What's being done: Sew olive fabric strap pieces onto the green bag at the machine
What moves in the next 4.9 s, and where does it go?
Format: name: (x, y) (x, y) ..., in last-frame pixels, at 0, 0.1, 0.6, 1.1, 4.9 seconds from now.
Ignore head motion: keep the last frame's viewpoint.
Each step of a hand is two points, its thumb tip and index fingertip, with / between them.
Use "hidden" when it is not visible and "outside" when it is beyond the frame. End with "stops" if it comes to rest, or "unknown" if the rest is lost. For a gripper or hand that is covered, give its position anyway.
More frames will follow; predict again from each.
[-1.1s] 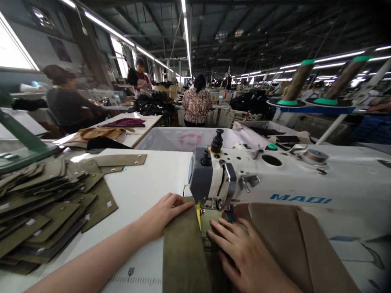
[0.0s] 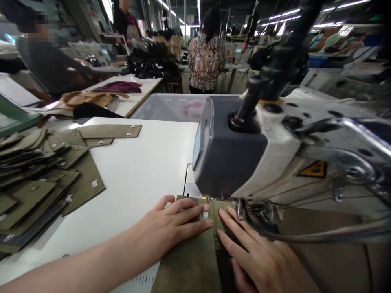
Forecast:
olive fabric strap piece with snaps: (191, 252) (191, 252) (192, 252) (192, 252) (182, 227)
left hand: (191, 230)/(212, 223) (191, 229)/(212, 223) (196, 231)/(213, 219) (196, 227)/(213, 217) (191, 250)/(210, 226)
right hand: (242, 252)/(217, 232) (242, 252)/(216, 232) (238, 251)/(214, 229) (237, 246)/(215, 227) unknown

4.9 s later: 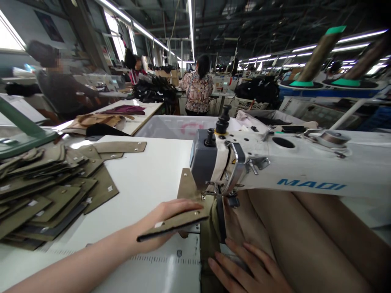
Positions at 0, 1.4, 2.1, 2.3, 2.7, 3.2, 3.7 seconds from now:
olive fabric strap piece with snaps: (183, 210) (192, 237) (191, 212) (192, 203) (194, 199) (189, 194) (191, 196)
olive green canvas bag: hidden (288, 254) (267, 222) (266, 218) (267, 213) stops
left hand: (190, 222)/(203, 211) outside/(213, 282) (196, 246)/(210, 230) (196, 232)/(208, 221) (198, 227)/(206, 211) (187, 213)/(203, 213) (197, 228)/(204, 222)

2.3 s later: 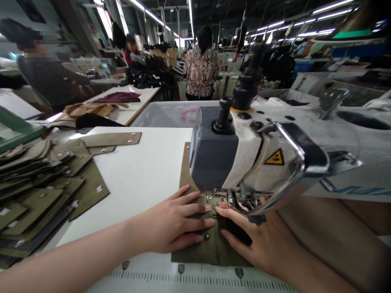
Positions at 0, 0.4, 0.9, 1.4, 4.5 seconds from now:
olive fabric strap piece with snaps: (194, 205) (197, 200) (191, 196) (193, 197) (154, 139)
olive green canvas bag: (293, 228) (292, 219) (293, 220) (291, 222) (181, 128)
left hand: (200, 241)/(215, 226) (203, 236)/(212, 214) (188, 220)/(208, 220) (201, 240)/(210, 229) (159, 124)/(157, 121)
right hand: (224, 225)/(217, 210) (224, 210)/(223, 212) (219, 213)/(222, 199) (219, 216)/(220, 211) unknown

